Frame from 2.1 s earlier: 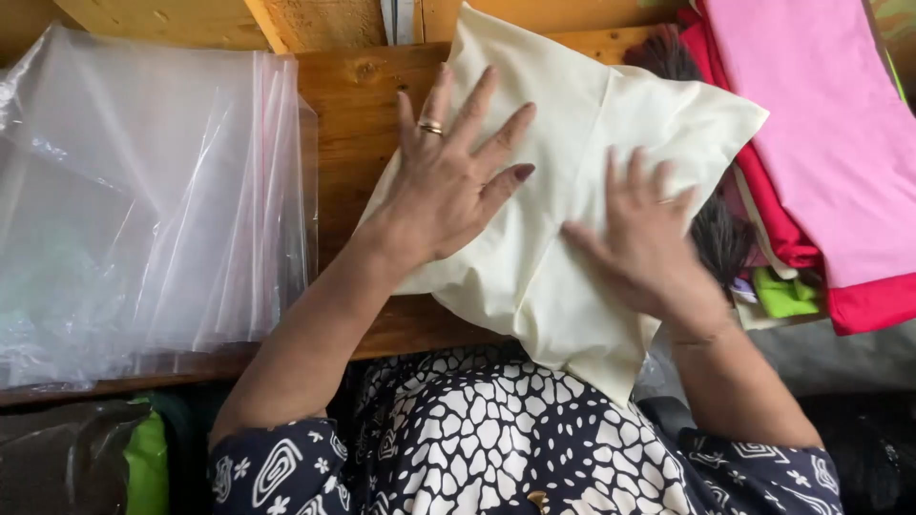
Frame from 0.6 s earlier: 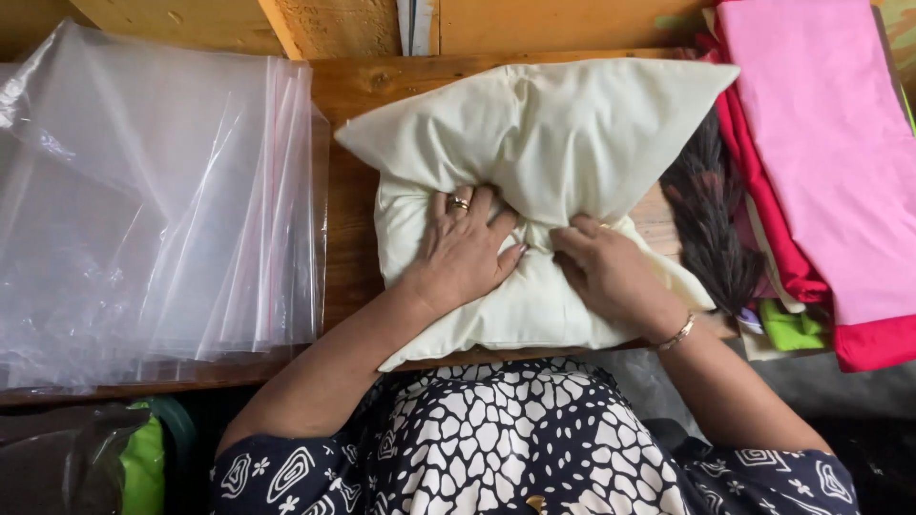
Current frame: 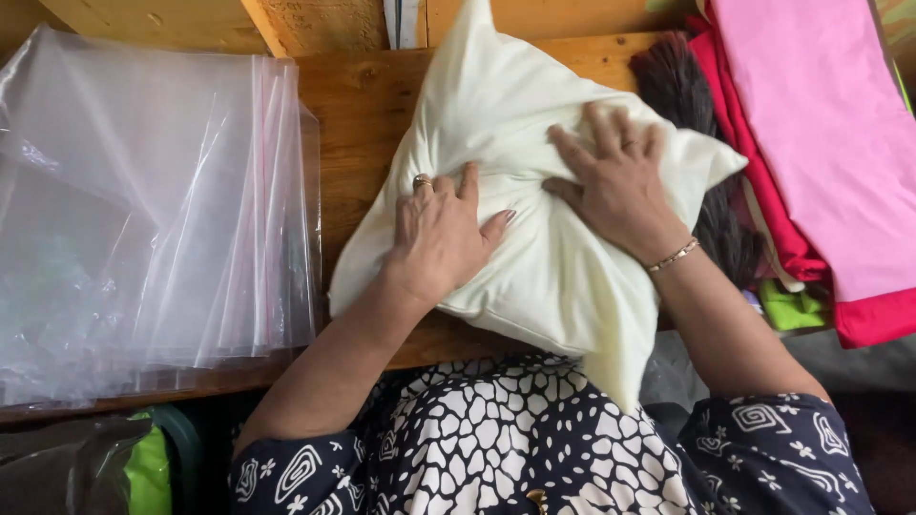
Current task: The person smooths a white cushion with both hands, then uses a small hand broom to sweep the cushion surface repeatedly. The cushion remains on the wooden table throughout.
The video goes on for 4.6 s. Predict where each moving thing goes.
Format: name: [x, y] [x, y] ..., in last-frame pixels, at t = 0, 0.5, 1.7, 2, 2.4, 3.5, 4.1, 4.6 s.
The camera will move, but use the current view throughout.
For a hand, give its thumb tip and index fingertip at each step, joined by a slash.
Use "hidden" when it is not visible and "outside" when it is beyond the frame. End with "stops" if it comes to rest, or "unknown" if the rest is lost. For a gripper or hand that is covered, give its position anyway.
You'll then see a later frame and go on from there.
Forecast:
white square cushion: [522, 200] [522, 187] [492, 198] [507, 182] [524, 180] [545, 160] [540, 144] [546, 162]
left hand: [508, 213]/[468, 166] [526, 214]/[496, 150] [502, 187]/[486, 120] [481, 166]/[463, 154] [496, 186]/[467, 119] [508, 234]/[510, 205] [506, 262]/[491, 241] [528, 243]/[520, 153]
right hand: [545, 184]/[553, 129] [592, 211]/[606, 154] [493, 174]/[481, 119] [571, 108]/[591, 73] [548, 176]/[565, 114] [650, 181]/[657, 154] [617, 222]/[644, 233] [566, 250]/[565, 165]

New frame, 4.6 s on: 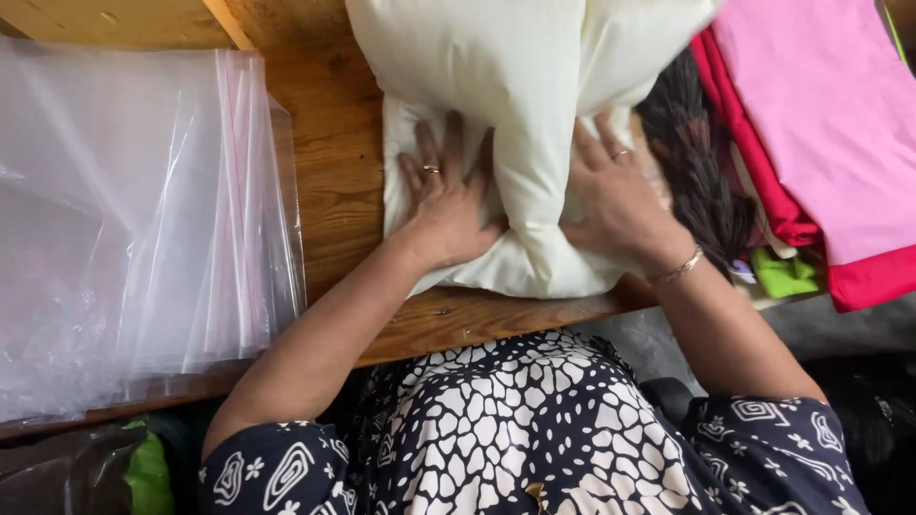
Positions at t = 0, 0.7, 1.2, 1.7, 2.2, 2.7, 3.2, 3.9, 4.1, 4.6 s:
white square cushion: [522, 143] [512, 181] [521, 179] [534, 194] [540, 150] [455, 162] [436, 160] [457, 173] [453, 165] [465, 163]
left hand: [510, 227]/[494, 135] [497, 153]/[467, 68] [458, 136]/[411, 81] [436, 118]/[427, 116] [404, 136]/[418, 142] [495, 180]/[448, 93] [451, 143]/[404, 94] [430, 189]/[394, 220] [426, 123]/[396, 101] [408, 120]/[404, 134]
right hand: [549, 232]/[543, 144] [557, 174]/[579, 74] [625, 100]/[649, 54] [561, 166]/[588, 94] [657, 120]/[639, 91] [532, 190]/[539, 125] [582, 134]/[611, 99] [641, 100]/[617, 75] [552, 168]/[573, 95] [523, 169]/[520, 144]

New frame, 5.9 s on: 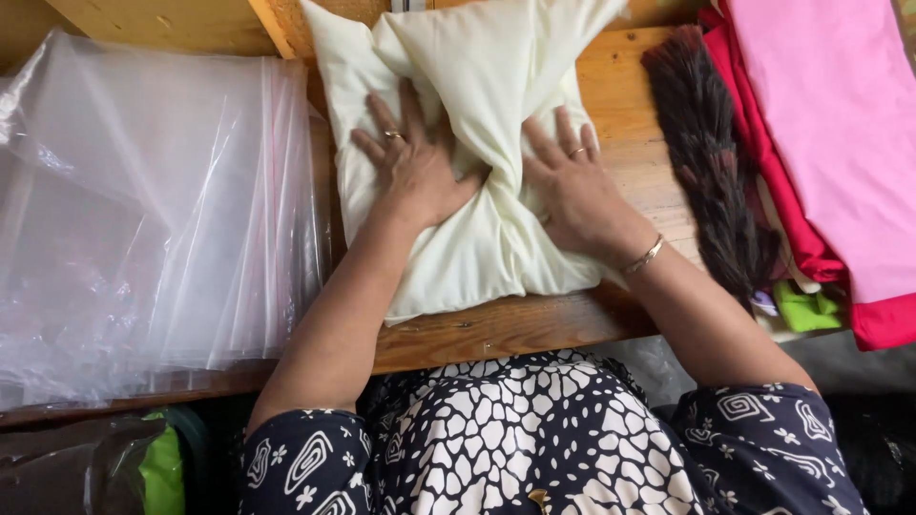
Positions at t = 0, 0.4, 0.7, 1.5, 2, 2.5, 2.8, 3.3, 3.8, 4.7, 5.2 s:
white square cushion: [469, 160] [505, 223] [513, 226] [505, 220] [454, 165] [464, 165] [488, 161] [497, 177] [516, 206] [514, 213] [485, 187]
left hand: [499, 171]/[445, 86] [449, 211]/[440, 180] [481, 156]/[443, 97] [500, 179]/[483, 142] [375, 97]/[366, 101] [496, 168]/[458, 133] [469, 204]/[473, 137] [483, 162]/[460, 132] [489, 153]/[457, 89] [477, 181]/[484, 142] [474, 183]/[451, 129]
right hand: [543, 202]/[512, 152] [596, 202]/[581, 184] [545, 139]/[550, 74] [522, 199]/[551, 167] [628, 95]/[636, 77] [551, 154]/[547, 108] [657, 76]/[657, 66] [530, 173]/[536, 138] [567, 140]/[579, 91] [517, 167]/[515, 131] [561, 278]/[552, 226]

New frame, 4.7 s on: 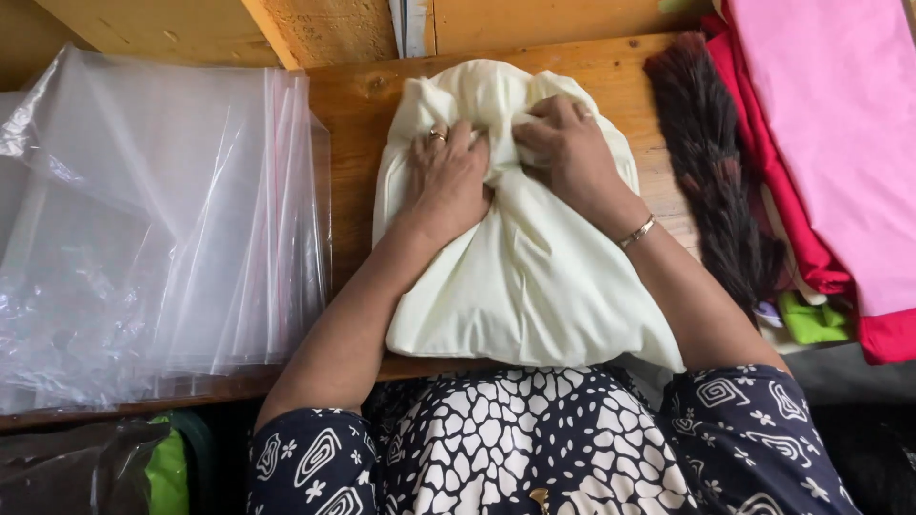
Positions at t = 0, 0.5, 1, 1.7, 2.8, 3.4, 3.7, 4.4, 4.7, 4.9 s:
white square cushion: [515, 217] [485, 193] [532, 211] [521, 208] [504, 257] [511, 221] [537, 218] [549, 204] [547, 216] [540, 207]
left hand: [478, 185]/[485, 147] [474, 189]/[451, 134] [533, 196]/[500, 139] [494, 188]/[469, 165] [493, 171]/[477, 164] [434, 145]/[421, 154] [471, 233]/[448, 176] [486, 193]/[487, 181] [478, 191]/[472, 163] [560, 239]/[545, 176]
right hand: [519, 171]/[515, 136] [562, 283]/[553, 231] [663, 203]/[689, 131] [568, 240]/[575, 213] [548, 163]/[549, 165] [589, 273]/[595, 261] [726, 183]/[741, 151] [574, 253]/[569, 232] [666, 240]/[657, 200] [609, 204]/[597, 170]

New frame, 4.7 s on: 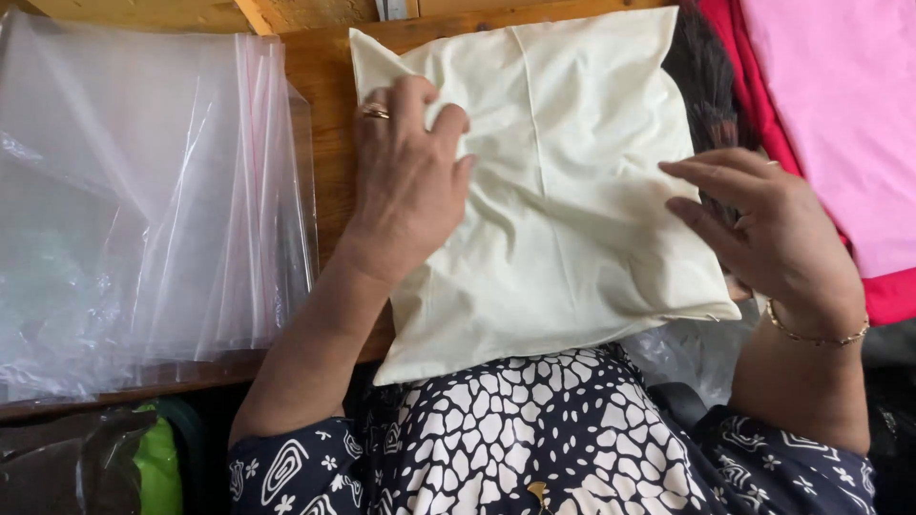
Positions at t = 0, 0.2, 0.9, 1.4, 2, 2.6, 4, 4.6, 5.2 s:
white square cushion: [541, 193] [534, 185] [529, 194] [504, 209] [510, 213] [484, 207] [535, 179] [504, 203] [494, 199]
left hand: [469, 169]/[463, 139] [554, 218]/[538, 154] [553, 220]/[536, 155] [495, 211]/[488, 173] [551, 271]/[553, 207] [537, 298]/[516, 199] [474, 181]/[426, 206] [542, 173]/[519, 99] [490, 168]/[454, 99]
right hand: [662, 215]/[653, 175] [603, 182]/[591, 147] [643, 262]/[657, 198] [651, 226]/[644, 193] [585, 205]/[567, 175] [578, 174]/[593, 113] [682, 101]/[721, 39] [561, 176]/[568, 111] [544, 169]/[566, 113]

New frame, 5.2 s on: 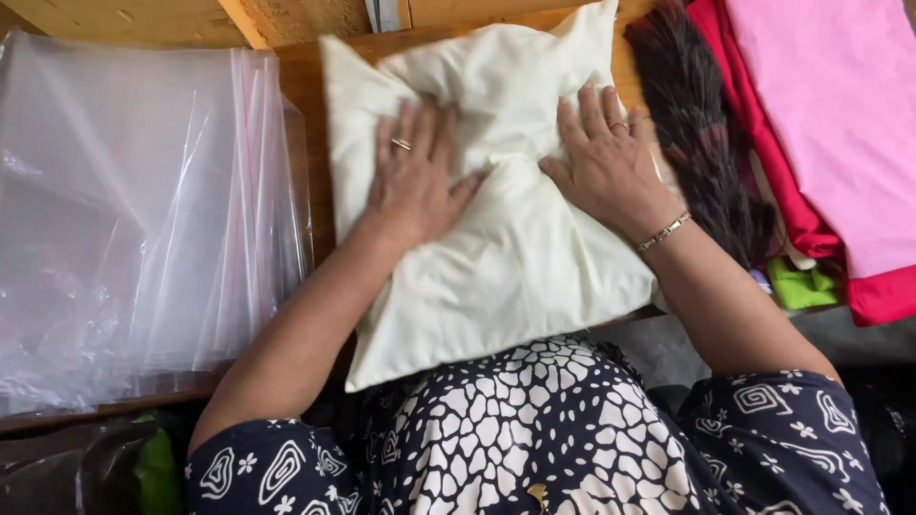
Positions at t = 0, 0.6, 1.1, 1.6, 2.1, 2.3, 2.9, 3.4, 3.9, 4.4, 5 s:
white square cushion: [490, 197] [493, 202] [502, 204] [498, 196] [530, 158] [536, 151] [536, 148] [481, 134] [490, 165] stops
dark feather hand broom: [701, 136] [701, 136] [701, 136] [701, 136] [701, 136] [701, 136] [701, 136] [701, 136] [701, 136] [700, 116] [458, 169]
left hand: [484, 167]/[447, 99] [427, 148]/[425, 107] [489, 129]/[400, 61] [427, 105]/[355, 24] [409, 92]/[379, 23] [539, 285]/[520, 187] [479, 264]/[479, 223] [527, 287]/[499, 188] [493, 235]/[471, 176] [512, 209]/[476, 128] [568, 280]/[579, 213]
right hand: [539, 167]/[560, 111] [539, 204]/[550, 180] [535, 153]/[559, 75] [627, 80]/[671, 19] [630, 128]/[653, 56] [583, 266]/[580, 190] [569, 252]/[568, 240] [572, 255]/[563, 214] [622, 214]/[632, 147] [708, 187]/[742, 177] [612, 219]/[592, 190]

